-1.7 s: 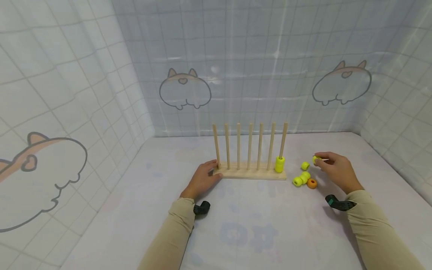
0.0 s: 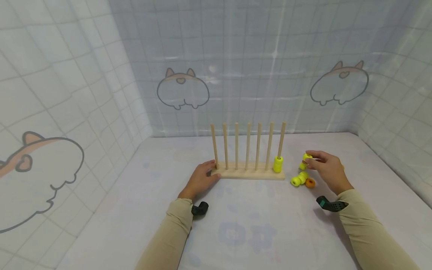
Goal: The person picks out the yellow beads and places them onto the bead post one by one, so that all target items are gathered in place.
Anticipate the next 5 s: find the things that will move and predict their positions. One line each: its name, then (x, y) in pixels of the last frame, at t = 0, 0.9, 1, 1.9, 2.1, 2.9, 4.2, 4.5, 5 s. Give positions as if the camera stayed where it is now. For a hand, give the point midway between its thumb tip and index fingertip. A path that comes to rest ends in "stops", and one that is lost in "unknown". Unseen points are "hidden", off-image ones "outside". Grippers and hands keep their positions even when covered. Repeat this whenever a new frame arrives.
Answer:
yellow bead: (307, 157) (300, 151) (300, 149) (295, 133) (295, 131) (290, 123) (284, 119) (284, 121) (284, 124)
right hand: (302, 155) (296, 148) (295, 146) (290, 131) (289, 129) (284, 121) (278, 117) (278, 119) (278, 122)

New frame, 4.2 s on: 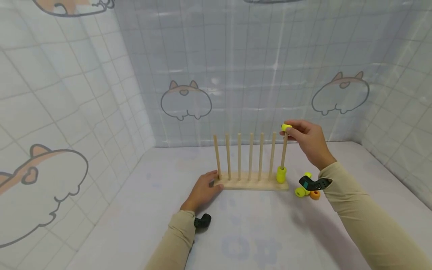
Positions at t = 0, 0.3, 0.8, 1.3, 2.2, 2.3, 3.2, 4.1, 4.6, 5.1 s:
yellow bead: (286, 127) (286, 129) (285, 133) (285, 134) (285, 134) (286, 133) (285, 149) (282, 166) stops
right hand: (280, 126) (280, 128) (280, 131) (280, 132) (280, 132) (280, 132) (279, 133) (291, 146) (298, 153) (304, 158)

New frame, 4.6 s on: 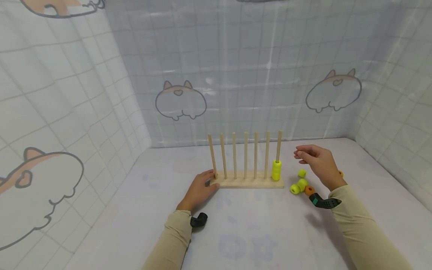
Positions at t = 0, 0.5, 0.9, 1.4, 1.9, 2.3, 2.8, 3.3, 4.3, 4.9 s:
right hand: (292, 151) (298, 156) (299, 160) (298, 162) (299, 165) (298, 168) (296, 171) (295, 172) (298, 167) (298, 166)

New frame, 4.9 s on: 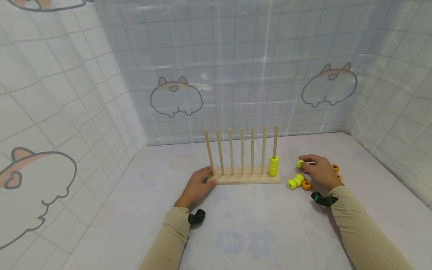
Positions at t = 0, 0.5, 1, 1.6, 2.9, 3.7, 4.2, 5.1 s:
yellow bead: (300, 164) (300, 163) (301, 162) (299, 161) (297, 158) (293, 158) stops
right hand: (295, 161) (294, 161) (294, 161) (294, 160) (292, 156) (289, 157) stops

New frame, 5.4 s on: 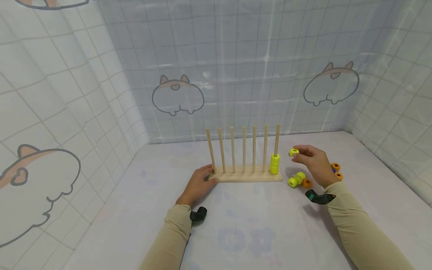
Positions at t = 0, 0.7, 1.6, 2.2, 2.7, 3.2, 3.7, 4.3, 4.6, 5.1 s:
yellow bead: (294, 152) (291, 149) (289, 146) (287, 138) (287, 134) (288, 130) (288, 129) (287, 122) (285, 121) (283, 119)
right hand: (289, 151) (285, 147) (284, 144) (283, 135) (282, 132) (284, 127) (283, 126) (283, 119) (281, 119) (278, 117)

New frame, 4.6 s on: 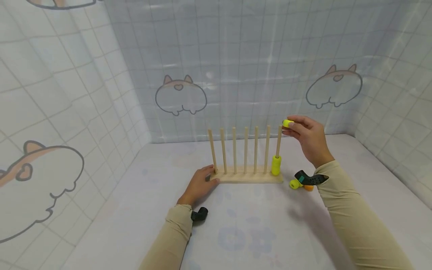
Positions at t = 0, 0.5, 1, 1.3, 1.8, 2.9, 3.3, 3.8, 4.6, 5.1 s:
yellow bead: (288, 123) (285, 121) (283, 122) (282, 122) (282, 122) (280, 132) (277, 154) stops
right hand: (283, 120) (280, 119) (277, 120) (277, 120) (276, 121) (277, 123) (284, 130) (291, 147) (294, 164) (296, 173)

